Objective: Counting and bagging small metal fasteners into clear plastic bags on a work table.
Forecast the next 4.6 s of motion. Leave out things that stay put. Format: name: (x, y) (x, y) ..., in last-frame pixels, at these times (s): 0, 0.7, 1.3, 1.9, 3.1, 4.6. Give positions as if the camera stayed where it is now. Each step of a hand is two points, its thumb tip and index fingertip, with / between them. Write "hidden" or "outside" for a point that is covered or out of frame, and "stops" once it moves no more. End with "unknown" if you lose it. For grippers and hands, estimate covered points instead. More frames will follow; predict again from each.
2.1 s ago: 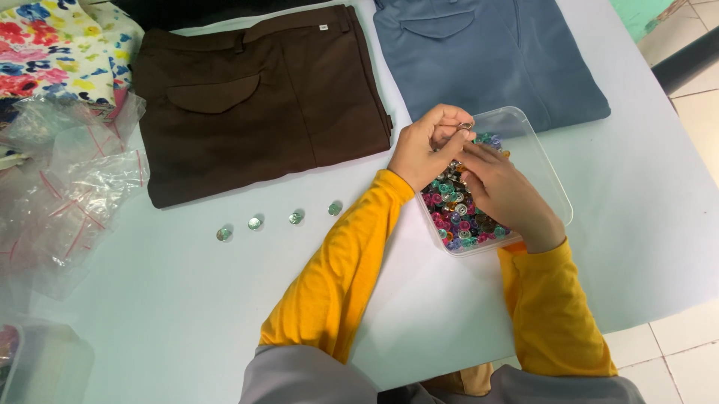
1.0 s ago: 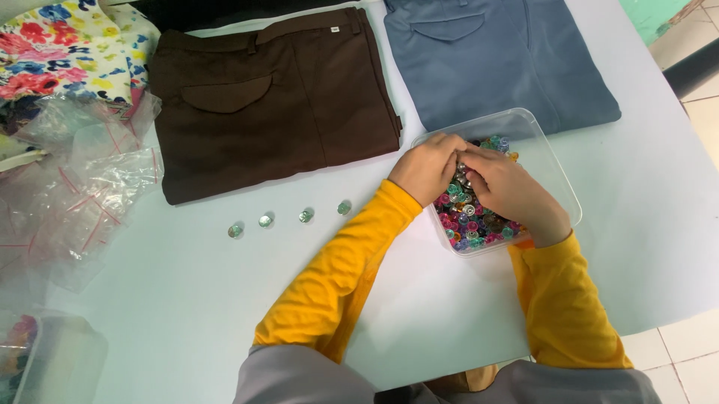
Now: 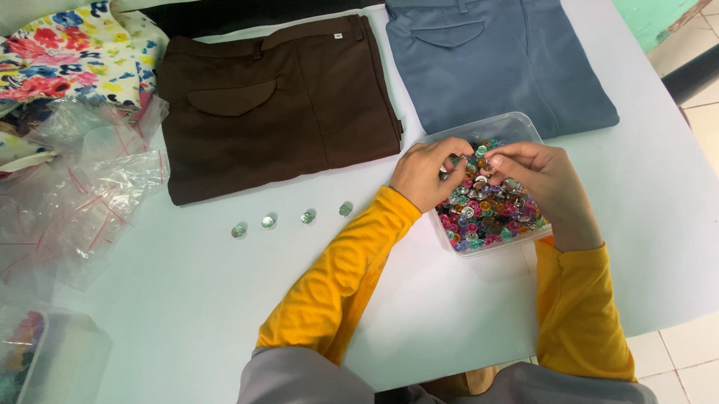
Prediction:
silver metal button: (489, 160) (408, 234) (347, 234) (348, 234) (349, 230) (354, 229)
silver metal button: (462, 157) (377, 205) (314, 241) (314, 243) (320, 239) (320, 239)
left hand: (463, 163)/(469, 151) (359, 267)/(358, 265) (310, 245)/(308, 242) (311, 246)/(305, 241) (303, 234)/(310, 224) (456, 190)/(457, 186)
right hand: (495, 161)/(490, 155) (413, 232)/(400, 231) (344, 230)/(340, 228) (341, 242)/(340, 229) (349, 231)/(343, 222) (470, 211)/(469, 174)

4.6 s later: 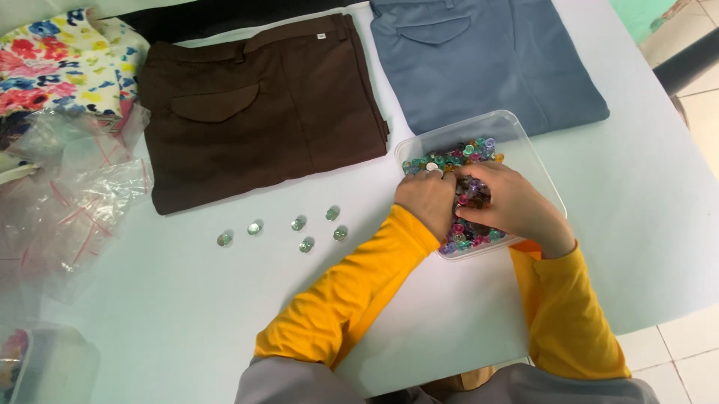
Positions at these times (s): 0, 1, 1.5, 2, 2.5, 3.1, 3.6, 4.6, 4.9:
silver metal button: hidden hidden hidden hidden (465, 171) (331, 268) (270, 264) stops
silver metal button: hidden hidden hidden (463, 186) (446, 181) (253, 255) (239, 265) (237, 271) (236, 272)
left hand: (444, 191)/(445, 187) (444, 166)/(458, 144) (439, 168)/(462, 150) (461, 181)/(469, 173) (447, 183)/(451, 179) (251, 258)/(248, 251) (228, 270)/(228, 264) (237, 279)/(233, 264) (350, 317)/(361, 310)
right hand: (457, 213)/(455, 175) (485, 162)/(470, 154) (484, 164)/(470, 154) (467, 184)/(455, 178) (461, 170)/(466, 163) (316, 278)/(304, 271) (242, 273)/(246, 271) (270, 274)/(267, 265) (397, 221)/(399, 220)

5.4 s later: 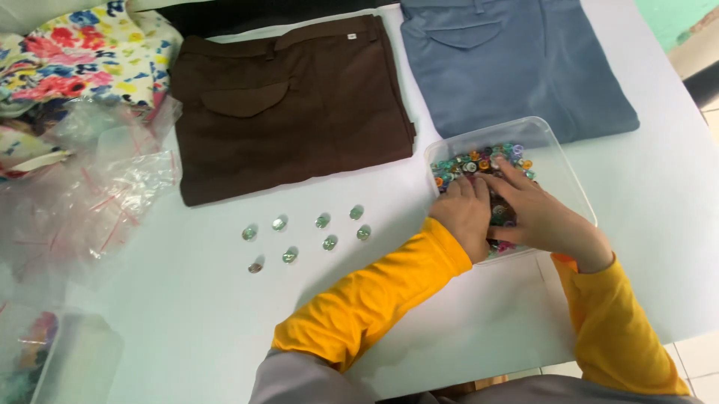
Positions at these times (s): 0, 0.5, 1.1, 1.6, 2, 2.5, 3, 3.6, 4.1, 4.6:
silver metal button: hidden hidden hidden hidden hidden (519, 178) (525, 176) (532, 174) (527, 163) (272, 226)
silver metal button: hidden hidden hidden hidden hidden hidden (509, 184) (509, 197) (391, 218) (251, 243)
left hand: (482, 241)/(476, 178) (473, 189)/(472, 186) (494, 189)/(504, 156) (503, 195)/(514, 160) (508, 187)/(514, 168) (504, 188)/(518, 179) (499, 191)/(500, 194) (502, 202)/(513, 191) (513, 192)/(519, 183) (250, 252)/(240, 234)
right hand: (490, 238)/(480, 175) (502, 203)/(490, 175) (528, 183)/(513, 154) (539, 170)/(513, 153) (530, 174)/(506, 164) (520, 181)/(515, 184) (526, 178)/(510, 174) (533, 174)/(521, 172) (526, 167)/(523, 158) (279, 227)/(270, 216)

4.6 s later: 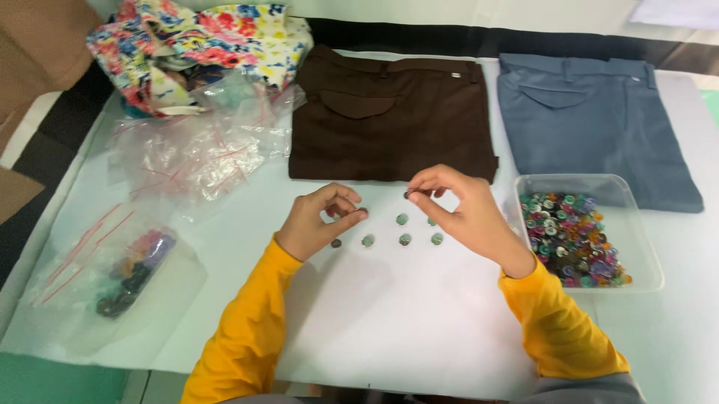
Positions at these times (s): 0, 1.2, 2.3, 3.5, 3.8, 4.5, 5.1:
small clear zip bag with red seal: hidden hidden (281, 185) (338, 193) (344, 190) (326, 226) (330, 217)
silver metal button: (363, 211) (300, 242) (300, 242) (300, 242) (300, 242) hidden hidden
left hand: (361, 217)/(357, 201) (238, 220)/(237, 208) (290, 247)/(298, 230) (325, 219)/(323, 211) (313, 207)/(319, 205) (344, 229)/(331, 197) (341, 227)/(329, 197)
right hand: (412, 196)/(410, 186) (251, 211)/(247, 203) (295, 166)/(260, 175) (364, 191)/(352, 198) (369, 189)/(360, 189) (338, 230)/(334, 222) (342, 222)/(341, 197)

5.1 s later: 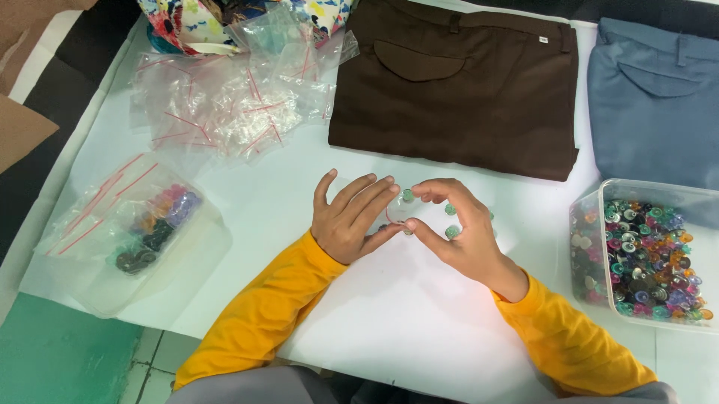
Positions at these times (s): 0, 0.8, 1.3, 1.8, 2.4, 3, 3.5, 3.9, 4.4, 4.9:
small clear zip bag with red seal: (393, 210) (396, 216) (396, 222) (412, 208) (394, 231) (396, 237) (397, 239) (343, 184) (321, 156) (352, 175)
silver metal button: hidden (354, 189) (354, 189) (354, 189) (354, 189) (354, 189) (354, 189) (354, 189) (376, 204) (396, 217)
left hand: (403, 221)/(398, 186) (405, 234)/(399, 200) (408, 234)/(407, 202) (412, 255)/(401, 215) (390, 230)/(379, 237) (414, 248)/(404, 211) (406, 246)/(406, 216) (358, 191)/(346, 161) (339, 167)/(310, 125) (366, 190)/(351, 148)
right hand: (409, 219)/(413, 189) (413, 219)/(416, 226) (408, 226)/(407, 210) (421, 210)/(421, 207) (409, 221)/(407, 225) (407, 230)/(404, 226) (411, 225)/(414, 226) (410, 220)/(403, 203) (327, 232)/(324, 207) (362, 269)/(349, 260)

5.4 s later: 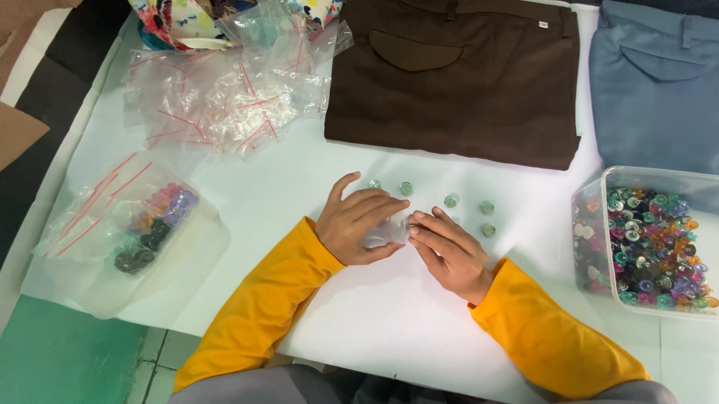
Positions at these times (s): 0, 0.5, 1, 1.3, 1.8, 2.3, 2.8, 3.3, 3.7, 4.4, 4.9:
small clear zip bag with red seal: (386, 229) (390, 231) (335, 173) (345, 179) (380, 214) (396, 234) (356, 187) (404, 215) (470, 235) (410, 178) (421, 189)
silver metal button: (374, 185) (374, 185) (374, 185) (385, 205) (408, 246) hidden hidden hidden hidden hidden hidden
silver metal button: (406, 187) (406, 187) (406, 187) (406, 187) (406, 187) (406, 187) (406, 188) (449, 210) (489, 231) hidden hidden
silver metal button: (451, 201) (451, 201) (451, 201) (451, 201) (451, 201) (451, 201) (451, 201) (451, 201) (451, 201) (452, 201) (451, 232)
silver metal button: (406, 223) (406, 223) (406, 223) (406, 223) (406, 223) (414, 230) (422, 237) (430, 245) (484, 240) hidden hidden
left hand: (404, 240)/(408, 204) (408, 243)/(409, 205) (354, 182)/(330, 145) (362, 186)/(344, 151) (394, 226)/(390, 186) (413, 249)/(412, 209) (373, 194)/(355, 158) (410, 222)/(415, 192) (482, 247)/(489, 212) (428, 183)/(409, 149) (443, 197)/(422, 161)
right hand: (410, 237)/(410, 231) (405, 236)/(411, 232) (376, 230)/(356, 198) (380, 225)/(366, 207) (405, 254)/(411, 254) (417, 249)/(414, 233) (392, 232)/(391, 199) (437, 257)/(428, 252) (487, 239)/(500, 236) (450, 241)/(442, 209) (461, 243)/(452, 239)

